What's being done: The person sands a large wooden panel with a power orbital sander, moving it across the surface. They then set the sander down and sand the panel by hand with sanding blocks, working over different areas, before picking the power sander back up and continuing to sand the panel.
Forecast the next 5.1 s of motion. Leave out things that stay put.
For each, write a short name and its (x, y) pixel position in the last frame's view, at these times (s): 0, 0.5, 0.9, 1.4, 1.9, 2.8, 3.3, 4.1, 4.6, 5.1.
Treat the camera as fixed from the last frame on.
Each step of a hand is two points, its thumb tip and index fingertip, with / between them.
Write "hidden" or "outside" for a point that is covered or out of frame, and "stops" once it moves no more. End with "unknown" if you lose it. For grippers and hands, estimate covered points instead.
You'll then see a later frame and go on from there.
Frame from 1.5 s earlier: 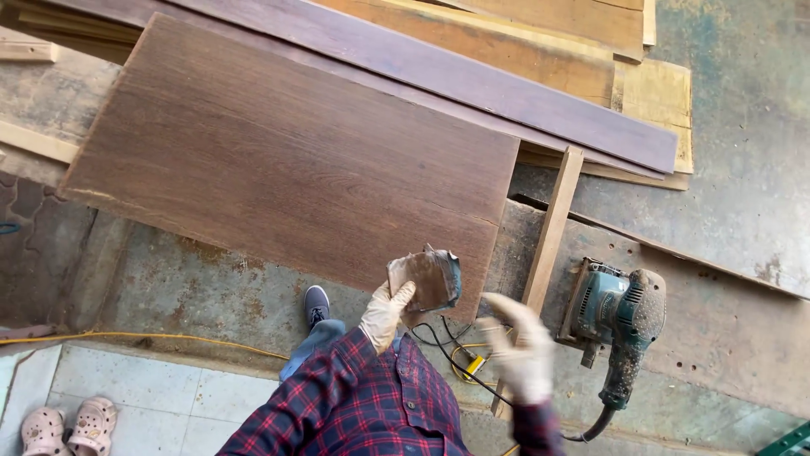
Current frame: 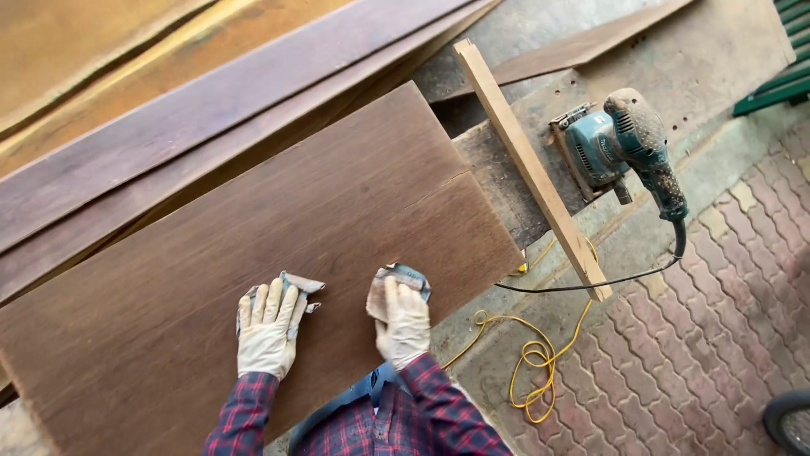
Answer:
folded brown and blue sanding pad: (397, 289) (401, 251) (486, 169) (471, 172) (495, 209) (390, 253) (432, 295) (388, 300) (413, 246) (460, 180)
right hand: (381, 320)/(388, 284) (371, 285)/(375, 273) (439, 191)/(431, 183) (460, 193)/(461, 177) (468, 210)/(463, 181) (381, 260)/(380, 252) (443, 284)/(442, 271) (420, 283)/(414, 270) (413, 260)/(400, 245) (435, 204)/(422, 191)

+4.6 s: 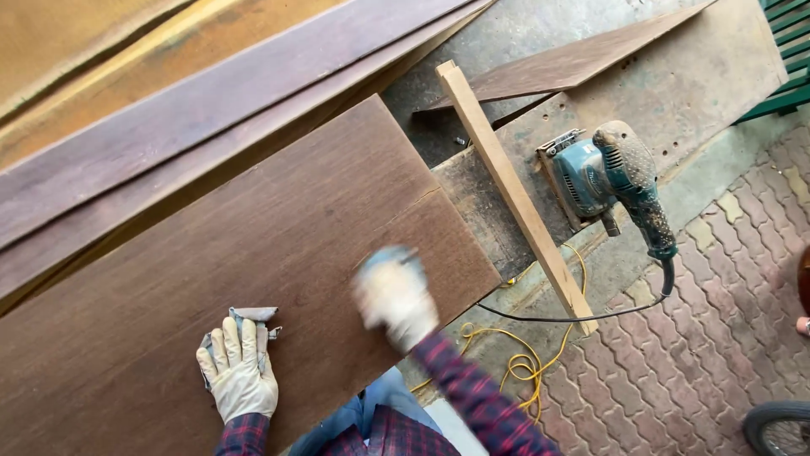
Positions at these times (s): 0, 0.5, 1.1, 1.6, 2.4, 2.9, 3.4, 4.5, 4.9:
folded brown and blue sanding pad: (386, 274) (434, 205) (480, 235) (447, 223) (440, 201) (414, 169) (417, 180) (418, 170) (465, 253)
crumpled grey-blue sandpaper: (247, 331) (250, 333) (255, 332) (357, 303) stops
left hand: (266, 351)/(248, 324) (268, 353)/(248, 324) (273, 351)/(255, 322) (367, 323)/(356, 293) (375, 323)/(360, 292) stops
right hand: (385, 289)/(372, 273) (409, 230)/(396, 217) (465, 242)/(458, 219) (444, 230)/(430, 213) (442, 218)/(427, 209) (431, 192)/(412, 183) (430, 191)/(409, 185) (424, 183)/(413, 174) (480, 276)/(458, 268)

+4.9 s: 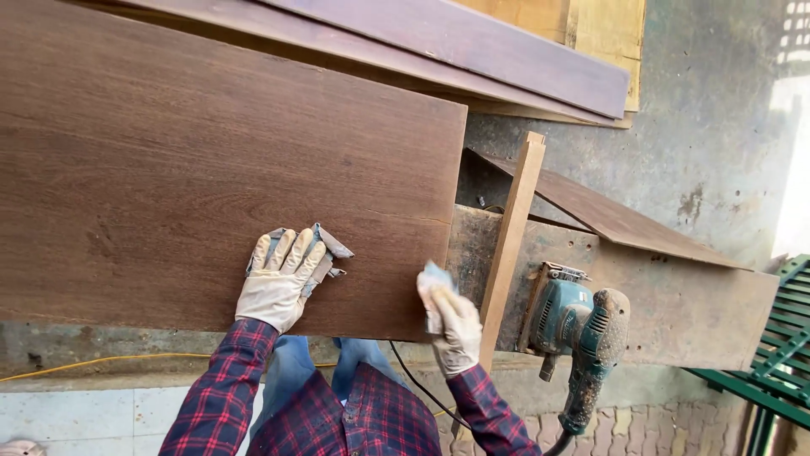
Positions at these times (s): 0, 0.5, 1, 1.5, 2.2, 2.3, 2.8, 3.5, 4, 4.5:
folded brown and blue sanding pad: (435, 291) (436, 178) (430, 248) (437, 244) (450, 261) (442, 271) (451, 274) (434, 257) (435, 256) (434, 272)
right hand: (431, 320)/(420, 300) (442, 196)/(436, 172) (439, 288)/(424, 255) (435, 249)/(471, 235) (453, 264)/(473, 261) (447, 265)/(472, 261) (466, 266)/(470, 258) (439, 245)/(445, 254) (439, 247)/(446, 243) (443, 257)/(446, 254)

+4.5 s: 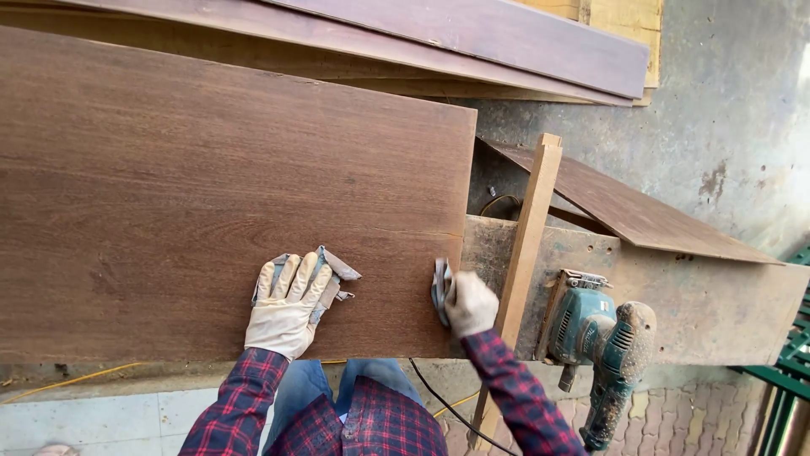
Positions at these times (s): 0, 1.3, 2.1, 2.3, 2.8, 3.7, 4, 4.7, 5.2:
folded brown and blue sanding pad: (443, 290) (445, 226) (436, 313) (448, 228) (442, 220) (448, 238) (429, 238) (404, 285) (420, 255)
right hand: (452, 274)/(455, 272) (445, 222)/(453, 223) (449, 299)/(449, 298) (455, 238)/(456, 232) (448, 220)/(453, 220) (422, 271)/(449, 223) (421, 262)/(411, 258) (404, 298)/(394, 284) (400, 289)/(398, 267)

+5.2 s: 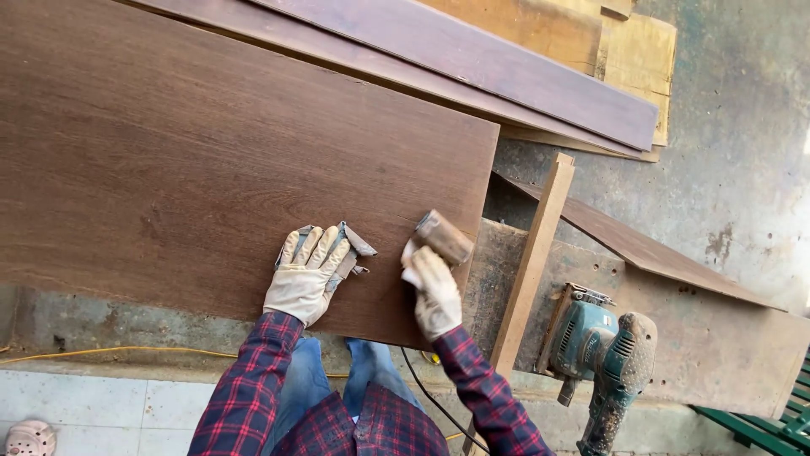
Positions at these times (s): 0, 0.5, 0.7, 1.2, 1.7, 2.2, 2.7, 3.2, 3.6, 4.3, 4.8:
folded brown and blue sanding pad: (437, 246) (464, 224) (456, 235) (454, 221) (424, 242) (447, 255) (268, 269) (123, 227) (386, 263) (267, 298) (268, 319)
crumpled grey-blue sandpaper: (338, 250) (337, 250) (337, 249) (336, 250) (334, 250) (325, 247) (98, 197) (75, 174) (75, 175) (257, 214) (268, 222)
left hand: (336, 276)/(344, 241) (336, 275)/(344, 241) (336, 274)/(344, 241) (335, 276)/(342, 239) (332, 276)/(340, 239) (318, 271)/(326, 241) (117, 228)/(107, 187) (89, 213)/(85, 170) (87, 213)/(83, 170) (232, 239)/(259, 215) (249, 248)/(278, 224)
right hand: (414, 277)/(415, 255) (485, 230)/(483, 215) (479, 229)/(475, 215) (443, 235)/(460, 221) (418, 259)/(403, 251) (433, 281)/(411, 263) (269, 296)/(242, 275) (137, 254)/(110, 215) (362, 252)/(364, 238) (255, 305)/(257, 287) (248, 330)/(248, 314)

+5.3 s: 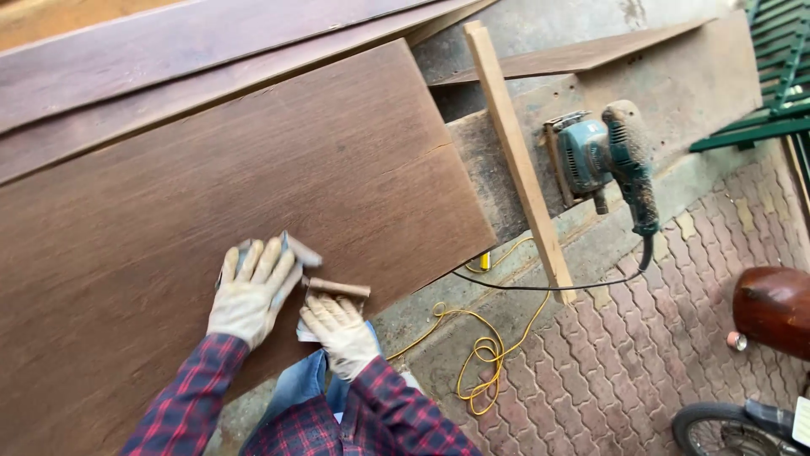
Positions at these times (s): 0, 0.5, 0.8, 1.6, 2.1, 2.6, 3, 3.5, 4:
folded brown and blue sanding pad: (332, 304) (485, 236) (481, 247) (540, 265) (540, 251) (425, 258) (481, 207) (460, 163) (405, 158)
crumpled grey-blue sandpaper: (283, 258) (429, 246) (423, 261) (488, 249) (444, 277) (261, 299) (206, 315) (213, 312) (207, 315)
left hand: (282, 290)/(299, 259) (406, 271)/(433, 246) (401, 286)/(428, 258) (479, 274)/(494, 254) (432, 300)/(451, 278) (269, 313)/(274, 290) (217, 325)/(210, 305) (220, 340)/(217, 306) (217, 344)/(213, 310)
right hand: (327, 322)/(319, 309) (469, 251)/(471, 225) (463, 258)/(466, 237) (531, 284)/(538, 267) (536, 274)/(538, 257) (395, 275)/(396, 263) (439, 221)/(432, 216) (421, 185)/(411, 181) (361, 184)/(350, 182)

